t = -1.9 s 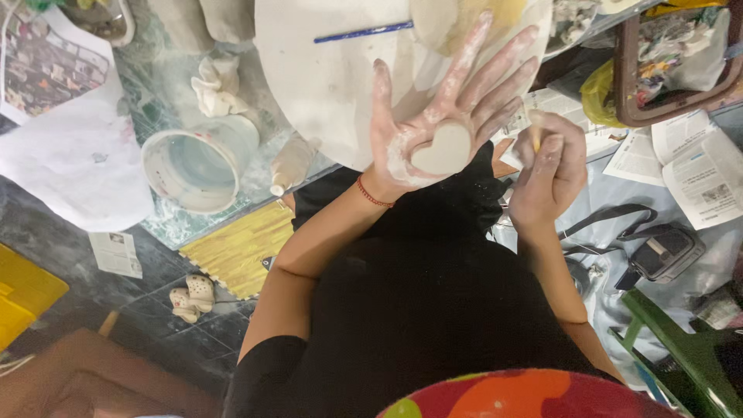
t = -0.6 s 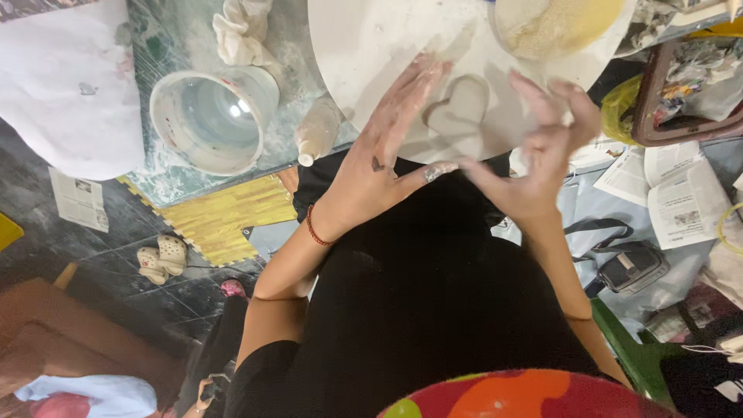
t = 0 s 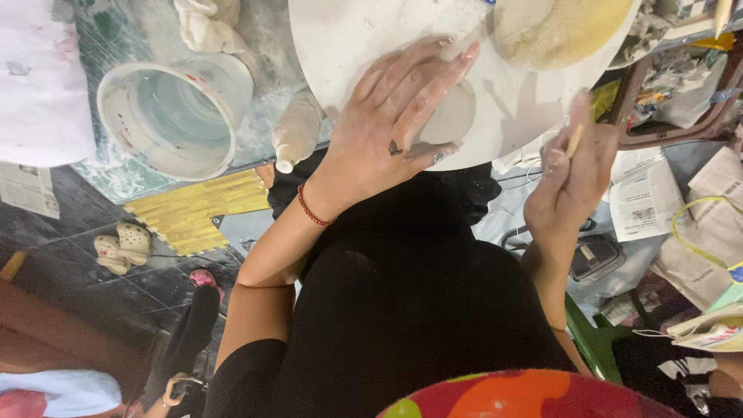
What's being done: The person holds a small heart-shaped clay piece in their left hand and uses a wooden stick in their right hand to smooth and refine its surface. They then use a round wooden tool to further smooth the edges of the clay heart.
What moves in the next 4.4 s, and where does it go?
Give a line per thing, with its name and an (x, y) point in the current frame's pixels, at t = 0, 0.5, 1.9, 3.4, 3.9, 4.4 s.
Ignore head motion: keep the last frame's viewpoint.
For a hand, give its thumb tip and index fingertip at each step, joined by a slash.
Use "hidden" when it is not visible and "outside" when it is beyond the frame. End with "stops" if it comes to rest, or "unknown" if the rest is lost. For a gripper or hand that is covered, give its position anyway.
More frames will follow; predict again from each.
yellow wooden sculpting stick: (574, 142) (544, 150) (495, 159) (502, 168) (501, 168) (494, 160)
left hand: (448, 153)/(465, 61) (434, 147)/(449, 60) (454, 149)/(458, 72) (451, 153)/(471, 80) (452, 151)/(466, 77) (456, 150)/(467, 80)
right hand: (562, 145)/(578, 102) (532, 146)/(525, 128) (491, 159)/(495, 159) (498, 162)/(505, 175) (491, 168)/(507, 167) (486, 164)/(511, 160)

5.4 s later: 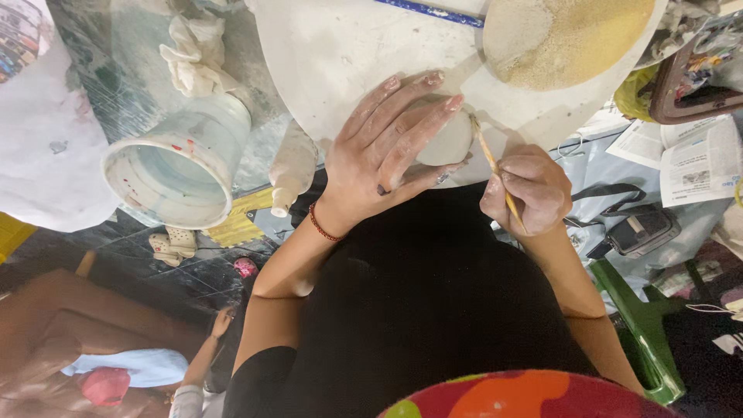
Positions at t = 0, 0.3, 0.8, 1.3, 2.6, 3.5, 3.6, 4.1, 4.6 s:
yellow wooden sculpting stick: (497, 172) (503, 174) (498, 171) (488, 167) (492, 171) (514, 186) (513, 189) (502, 183) (497, 180)
left hand: (456, 162)/(450, 105) (450, 167)/(449, 108) (446, 166)/(453, 113) (442, 164)/(449, 114) (438, 169)/(443, 110) (457, 175)/(450, 99) (441, 170)/(450, 108) (453, 172)/(452, 116) (457, 163)/(452, 114)
right hand: (490, 171)/(515, 176) (496, 175)/(513, 176) (494, 177)/(503, 177) (482, 172)/(501, 169) (482, 173)/(507, 170) (508, 188)/(514, 190) (507, 189)/(510, 190) (498, 185)/(503, 189) (491, 181)/(498, 183)

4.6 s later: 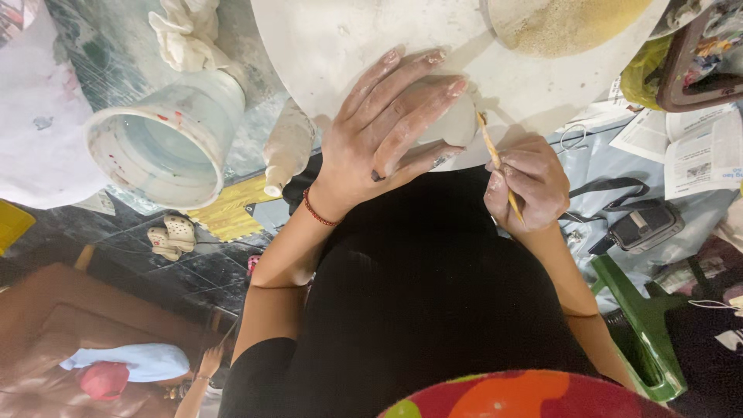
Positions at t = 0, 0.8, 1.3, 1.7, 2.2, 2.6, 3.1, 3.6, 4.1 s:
heart-shaped clay piece: (453, 118) (452, 120) (440, 134) (446, 137) (444, 138) (444, 139) (447, 144) stops
yellow wooden sculpting stick: (499, 166) (509, 176) (508, 174) (492, 188) (491, 184) (493, 181) (503, 166) (505, 173) (525, 149)
left hand: (459, 148)/(453, 92) (453, 156)/(460, 90) (454, 194)/(436, 73) (453, 193)/(437, 89) (454, 192)/(439, 91) (455, 192)/(441, 91) (457, 199)/(450, 98) (456, 200)/(452, 100) (456, 202)/(457, 104)
right hand: (494, 168)/(500, 170) (501, 172)/(516, 176) (508, 176)/(519, 176) (496, 188)/(498, 187) (491, 182)/(498, 185) (491, 182)/(502, 186) (507, 172)/(520, 172) (506, 175)/(522, 178) (525, 159)/(540, 158)

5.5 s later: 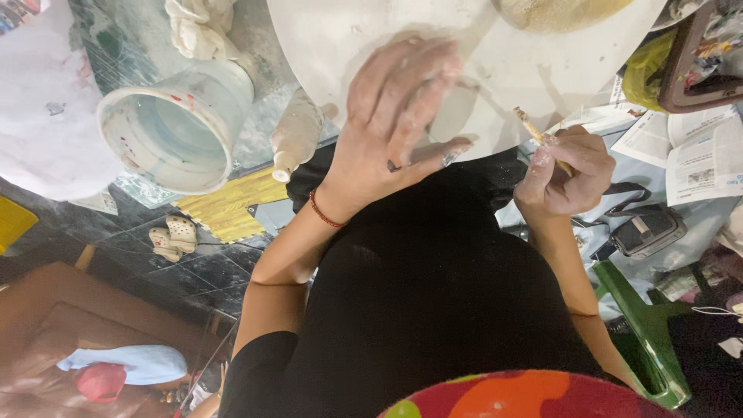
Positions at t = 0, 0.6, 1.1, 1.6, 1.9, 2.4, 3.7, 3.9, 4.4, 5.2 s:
heart-shaped clay piece: (447, 110) (437, 107) (439, 107) (436, 107) (433, 107) (434, 106) (435, 95) stops
yellow wooden sculpting stick: (542, 140) (537, 139) (534, 138) (531, 138) (529, 138) (526, 136) (515, 132) (515, 131) (518, 129) (519, 126)
left hand: (466, 143)/(448, 77) (449, 138)/(438, 73) (440, 149)/(441, 70) (447, 133)/(426, 47) (441, 130)/(425, 43) (449, 128)/(433, 43) (443, 129)/(394, 48) (433, 127)/(369, 60) (435, 128)/(316, 72) (438, 124)/(334, 77)
right hand: (542, 147)/(558, 146) (539, 144)/(551, 142) (536, 143)/(546, 141) (532, 142)/(544, 142) (531, 143)/(542, 143) (526, 141)/(540, 140) (521, 136)/(531, 131) (520, 134)/(530, 131) (521, 133)/(533, 129) (523, 132)/(534, 126)

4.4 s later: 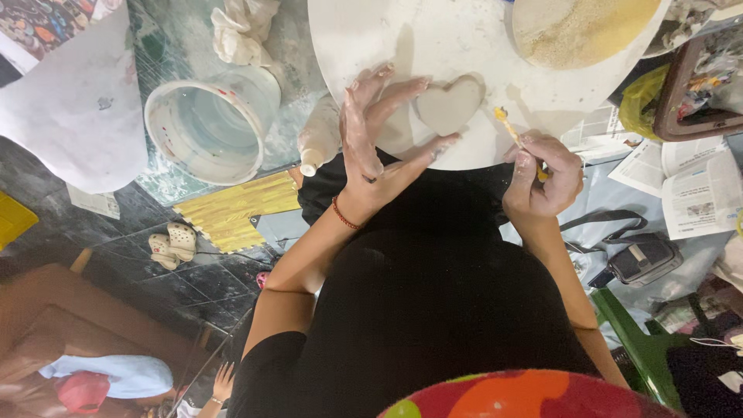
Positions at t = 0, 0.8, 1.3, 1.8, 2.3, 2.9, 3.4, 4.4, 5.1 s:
heart-shaped clay piece: (449, 106) (453, 105) (447, 111) (449, 113) (448, 112) (448, 113) (441, 113) (448, 123) (448, 123)
yellow wooden sculpting stick: (520, 144) (521, 141) (522, 139) (520, 140) (520, 140) (519, 141) (518, 141) (672, 102) (651, 102)
left hand: (447, 138)/(349, 81) (448, 135)/(364, 86) (464, 146)/(412, 63) (466, 147)/(430, 52) (458, 142)/(425, 45) (460, 142)/(437, 51) (467, 143)/(431, 44) (613, 126)/(702, 33) (649, 64)/outside
right hand: (523, 148)/(534, 144) (525, 146)/(535, 141) (525, 145)/(536, 138) (524, 143)/(533, 139) (524, 143)/(533, 139) (521, 145)/(531, 140) (521, 144)/(530, 138) (668, 109)/(673, 112) (640, 107)/(649, 109)

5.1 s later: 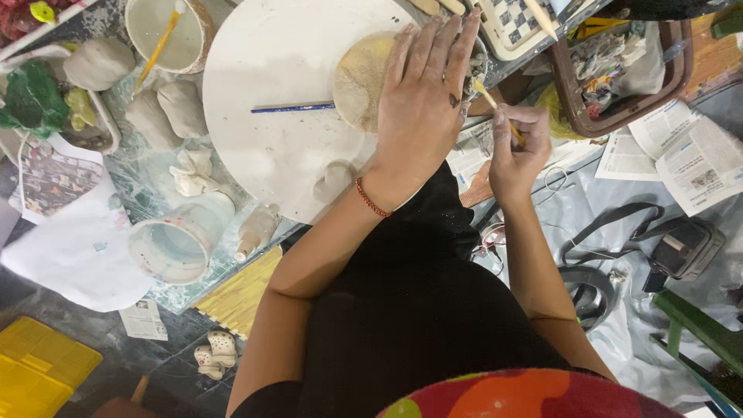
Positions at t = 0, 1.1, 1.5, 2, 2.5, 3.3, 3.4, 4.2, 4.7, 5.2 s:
heart-shaped clay piece: (334, 181) (334, 181) (326, 178) (356, 185) (356, 190) (350, 186) (348, 189) (345, 201) stops
yellow wooden sculpting stick: (498, 111) (408, 152) (372, 118) stops
round yellow sponge: (371, 82) (371, 82) (371, 82) (371, 82) (371, 82) (371, 82) (371, 82) (371, 82) (388, 103) (417, 135)
left hand: (462, 92)/(469, 12) (349, 198)/(290, 162) (345, 202)/(284, 173) (342, 230)/(283, 169) (349, 212)/(338, 167) (368, 196)/(335, 163) (367, 197)/(339, 160) (358, 212)/(343, 189) (362, 208)/(346, 189) (355, 214)/(340, 188)
right hand: (499, 116)/(506, 115) (408, 161)/(406, 151) (355, 181)/(365, 150) (351, 183)/(350, 163) (366, 193)/(363, 165) (328, 208)/(329, 176) (326, 201)/(328, 178) (417, 69)/(419, 40) (371, 121)/(417, 67) (419, 153)/(422, 82)

